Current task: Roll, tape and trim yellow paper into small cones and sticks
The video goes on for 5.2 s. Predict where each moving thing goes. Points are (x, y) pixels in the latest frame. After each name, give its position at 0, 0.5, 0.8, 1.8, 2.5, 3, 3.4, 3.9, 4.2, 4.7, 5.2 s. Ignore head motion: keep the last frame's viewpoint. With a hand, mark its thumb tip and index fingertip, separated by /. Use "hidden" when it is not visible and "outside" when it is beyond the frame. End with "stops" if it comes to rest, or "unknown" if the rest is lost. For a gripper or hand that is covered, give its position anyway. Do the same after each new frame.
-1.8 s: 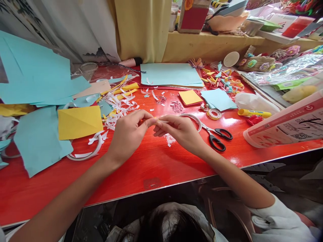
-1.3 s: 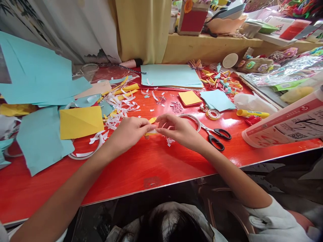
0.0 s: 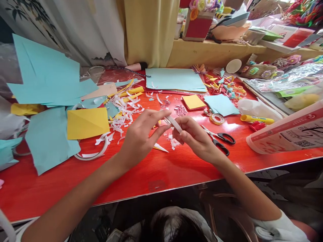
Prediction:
white double-sided tape roll: (174, 124) (173, 117) (174, 122) (169, 131) (195, 126) (196, 123) stops
yellow paper cone with tape: (158, 147) (158, 147) (158, 147) (158, 147) (158, 147) (158, 147) (163, 138) (167, 134) (168, 136) stops
left hand: (166, 127)/(173, 115) (166, 131)/(178, 125) (167, 126)/(168, 113) (166, 132)/(168, 136) (163, 127)/(165, 125) (160, 122)/(156, 125) (162, 130)/(164, 132) (158, 129)/(159, 129) (159, 129)/(160, 131) (161, 129)/(162, 132) (165, 132)/(164, 130)
right hand: (178, 132)/(173, 128) (175, 130)/(173, 126) (174, 130)/(171, 117) (175, 129)/(169, 131) (188, 126)/(182, 112) (165, 139)/(169, 137) (161, 139)/(162, 141) (167, 134)/(164, 140) (168, 134)/(165, 141) (169, 131)/(168, 140) (170, 132)/(169, 139)

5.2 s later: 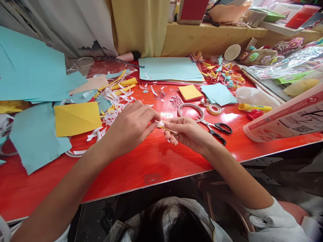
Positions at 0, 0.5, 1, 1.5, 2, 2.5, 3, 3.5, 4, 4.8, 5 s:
yellow paper cone with tape: (163, 126) (163, 126) (163, 126) (162, 116) (165, 115) (166, 116) (165, 116) (167, 114) (166, 116) stops
left hand: (158, 124)/(157, 122) (161, 120)/(154, 123) (160, 124)/(159, 127) (164, 121)/(162, 126) (159, 121)/(162, 118) (160, 127)/(164, 124) (160, 125)/(164, 123) (158, 130)/(166, 126) (156, 127)/(163, 123) stops
right hand: (163, 123)/(162, 131) (163, 121)/(160, 130) (169, 118)/(167, 122) (167, 119)/(163, 120) (167, 123)/(163, 127) (166, 126)/(163, 129) (167, 125)/(164, 130) (171, 122)/(165, 126) (169, 124)/(166, 129) (166, 128)/(164, 130) (166, 128)/(164, 132)

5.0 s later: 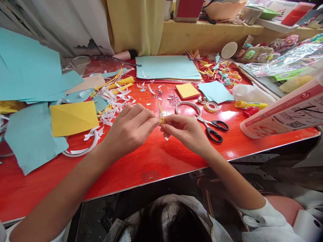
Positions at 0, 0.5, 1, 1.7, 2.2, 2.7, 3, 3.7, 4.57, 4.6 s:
yellow paper cone with tape: (161, 115) (162, 115) (162, 115) (166, 113) (156, 122) (158, 119) (157, 120) (162, 119) stops
left hand: (155, 125)/(159, 122) (157, 126)/(160, 124) (158, 123)/(159, 123) (156, 127)/(162, 122) (149, 108)/(151, 99) (148, 110)/(147, 109) (147, 110)/(147, 109) (156, 124)/(162, 121) stops

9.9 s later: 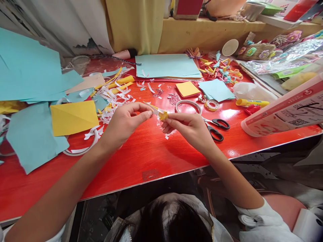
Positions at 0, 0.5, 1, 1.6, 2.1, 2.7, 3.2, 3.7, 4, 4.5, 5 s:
yellow paper cone with tape: (160, 113) (160, 111) (156, 115) (157, 117) (159, 119) (161, 120) (163, 117) (163, 119) stops
left hand: (152, 112)/(154, 115) (112, 84)/(115, 88) (132, 103)/(136, 100) (149, 112)/(153, 109) (148, 113)/(153, 113) (151, 114)/(155, 114) (157, 123)/(161, 119) (157, 125)/(161, 122) stops
right hand: (168, 120)/(162, 123) (170, 119)/(164, 123) (166, 122)/(160, 125) (165, 122)/(161, 126) (165, 118)/(161, 125) (164, 124)/(161, 128) (165, 123)/(161, 125) (162, 126)/(160, 130) stops

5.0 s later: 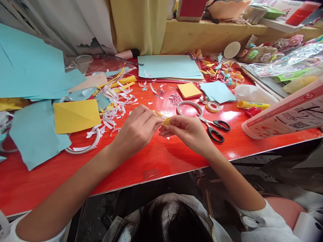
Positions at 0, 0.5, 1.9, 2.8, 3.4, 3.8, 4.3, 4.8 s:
yellow paper cone with tape: (164, 120) (164, 120) (163, 123) (163, 124) (163, 122) (160, 122) (159, 123) (161, 127)
left hand: (160, 125)/(162, 123) (160, 124)/(163, 123) (156, 121)/(160, 119) (161, 126)/(162, 124) (157, 117)/(158, 118) (132, 96)/(133, 97) (139, 104)/(142, 105) (157, 126)/(158, 126)
right hand: (165, 126)/(163, 127) (164, 126)/(162, 127) (164, 124)/(160, 130) (166, 129)/(160, 136) (164, 126)/(161, 132) (164, 125)/(161, 131) (164, 127)/(161, 132) (166, 132)/(163, 135)

